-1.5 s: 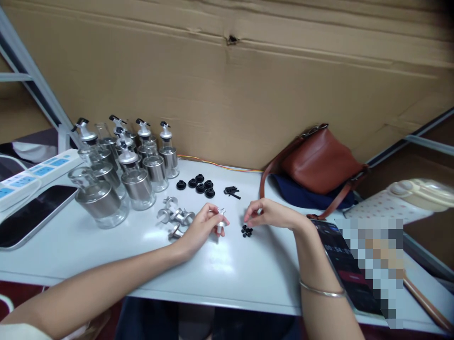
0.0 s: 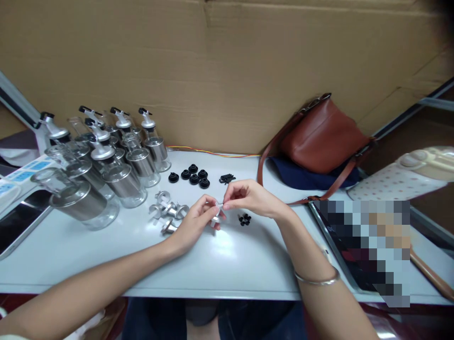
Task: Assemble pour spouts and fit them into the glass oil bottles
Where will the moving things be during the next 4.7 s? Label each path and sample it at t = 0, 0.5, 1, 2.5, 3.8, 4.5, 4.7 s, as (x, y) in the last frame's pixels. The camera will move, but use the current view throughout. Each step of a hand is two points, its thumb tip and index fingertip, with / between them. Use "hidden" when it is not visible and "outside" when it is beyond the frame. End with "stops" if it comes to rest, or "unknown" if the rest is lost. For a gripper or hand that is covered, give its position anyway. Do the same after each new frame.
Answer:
silver metal pour spout: (216, 217) (216, 217) (218, 214) (217, 205) (240, 179) (227, 187) (223, 190)
black ribbed rubber stopper: hidden hidden hidden hidden (222, 192) (209, 184) (213, 189)
left hand: (222, 205)/(215, 208) (222, 207)/(216, 210) (224, 208)/(224, 219) (216, 199)/(218, 202) (214, 187)/(216, 190) (207, 181)/(202, 184) (209, 184)/(204, 186)
right hand: (221, 208)/(227, 206) (222, 207)/(223, 208) (225, 212)/(214, 211) (218, 200)/(219, 199) (247, 175)/(248, 178) (227, 191)/(238, 190) (225, 192)/(235, 191)

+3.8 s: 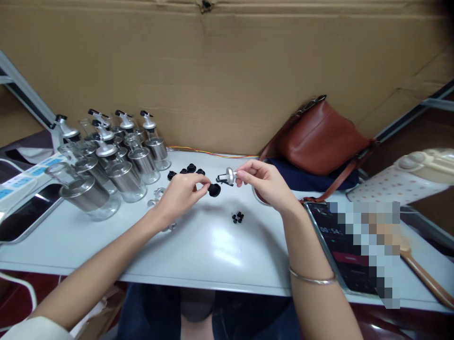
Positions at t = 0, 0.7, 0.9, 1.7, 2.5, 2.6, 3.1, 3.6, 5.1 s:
silver metal pour spout: (229, 177) (217, 184) (213, 187) (215, 181) (212, 185) (212, 185) (210, 183) (209, 180) (205, 194)
black ribbed rubber stopper: (214, 190) (202, 181) (205, 186) (206, 180) (205, 185) (205, 185) (205, 184) (209, 184) (204, 197)
left hand: (207, 185)/(210, 187) (199, 178)/(195, 181) (201, 181)/(197, 183) (203, 188)/(201, 177) (206, 192)/(201, 185) (206, 192)/(201, 185) (206, 189)/(201, 181) (206, 186)/(203, 178) (207, 203)/(200, 193)
right hand: (235, 173)/(238, 176) (216, 187)/(228, 187) (214, 188)/(225, 188) (215, 181)/(221, 181) (211, 185)/(218, 187) (210, 185)/(218, 187) (209, 182)/(208, 182) (208, 183)/(205, 182) (208, 207)/(205, 193)

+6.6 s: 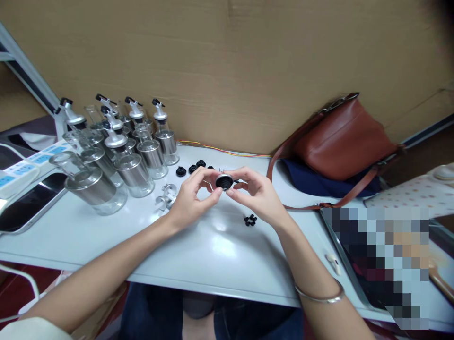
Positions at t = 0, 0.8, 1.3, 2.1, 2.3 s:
silver metal pour spout: (225, 178) (226, 185) (229, 189) (229, 197) (227, 192)
black ribbed rubber stopper: (224, 183) (226, 194) (228, 198) (226, 205) (225, 201)
left hand: (221, 189)/(223, 178) (230, 200)/(232, 187) (231, 205)/(242, 191) (227, 211)/(226, 170) (227, 207)/(228, 168)
right hand: (226, 190)/(225, 178) (237, 178)/(231, 177) (247, 176)/(239, 177) (245, 179)/(240, 171) (238, 182)/(233, 181)

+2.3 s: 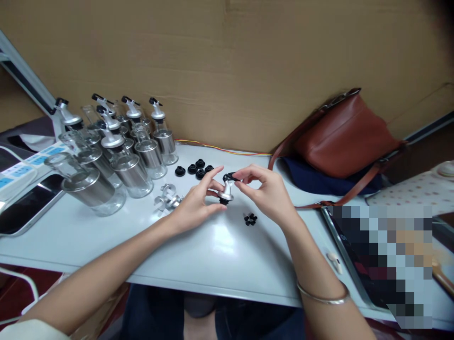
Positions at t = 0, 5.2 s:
silver metal pour spout: (226, 192) (261, 217)
black spout flip lever: (230, 178) (249, 194)
glass oil bottle with steel sleeve: (92, 188) (242, 247)
left hand: (226, 206)/(227, 167) (264, 231)/(288, 216)

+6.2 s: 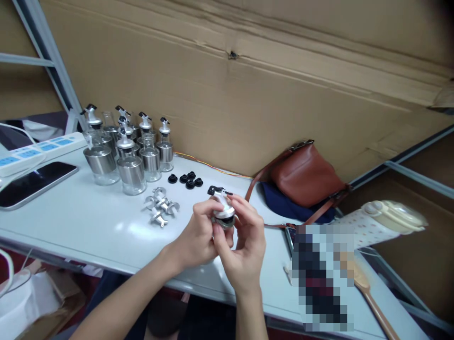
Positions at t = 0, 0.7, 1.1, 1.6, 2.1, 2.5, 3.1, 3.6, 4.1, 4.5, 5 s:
silver metal pour spout: (225, 209) (226, 208) (226, 212) (223, 218) (222, 219) (168, 190) (101, 150) (112, 142) stops
black spout flip lever: (216, 191) (222, 189) (231, 192) (228, 204) (228, 206) (160, 171) hidden hidden hidden hidden hidden
glass oil bottle with steel sleeve: (221, 238) (221, 234) (215, 235) (210, 234) (209, 237) (173, 230) (104, 187) (116, 167) stops
glass oil bottle with steel sleeve: (101, 161) (101, 161) (101, 161) (101, 161) (101, 161) (101, 161) (96, 159) (92, 157) (74, 172) (87, 178) (85, 175)
glass oil bottle with steel sleeve: (150, 161) (150, 161) (150, 161) (150, 161) (150, 161) (150, 161) (150, 161) (149, 160) (140, 154) (118, 183) (123, 182)
left hand: (227, 227)/(228, 211) (227, 230)/(223, 211) (229, 229)/(225, 212) (235, 234)/(219, 221) (234, 230)/(219, 216) (181, 206)/(152, 196) (114, 158)/(93, 148) (93, 140)/(96, 137) (80, 167)/(48, 150) (97, 174)/(64, 146) (71, 155)/(69, 140)
right hand: (218, 226)/(231, 201) (217, 224)/(229, 207) (215, 224)/(232, 212) (212, 226)/(230, 218) (223, 226)/(228, 219) (242, 284)/(256, 252) (154, 206)/(155, 188) (144, 147)/(140, 137) (138, 141)/(139, 126) (115, 163)/(112, 154) (116, 167)/(121, 149)

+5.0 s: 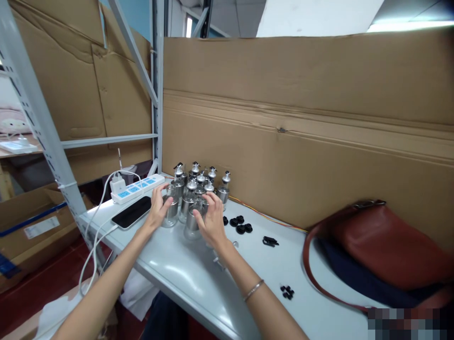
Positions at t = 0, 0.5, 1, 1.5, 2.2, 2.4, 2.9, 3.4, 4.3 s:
glass oil bottle with steel sleeve: hidden hidden hidden hidden (207, 169) (216, 153) (235, 188) (194, 227) (190, 233)
glass oil bottle with steel sleeve: hidden hidden hidden hidden hidden (167, 169) (154, 175) (132, 197) (158, 224)
glass oil bottle with steel sleeve: hidden hidden hidden hidden (186, 173) (178, 162) (168, 168) (153, 175) (179, 210)
left hand: (171, 196)/(168, 185) (186, 159)/(190, 155) (195, 168)/(199, 168) (196, 171)/(195, 167) (188, 166)/(187, 163) (181, 156)/(177, 152) (170, 160)/(165, 157) (154, 166)/(143, 160) (182, 204)/(178, 198)
right hand: (197, 208)/(202, 195) (210, 201)/(209, 187) (212, 201)/(209, 189) (212, 162)/(211, 162) (210, 157)/(210, 153) (225, 136)/(226, 134) (252, 169)/(250, 170) (203, 207)/(202, 202) (185, 220)/(193, 203)

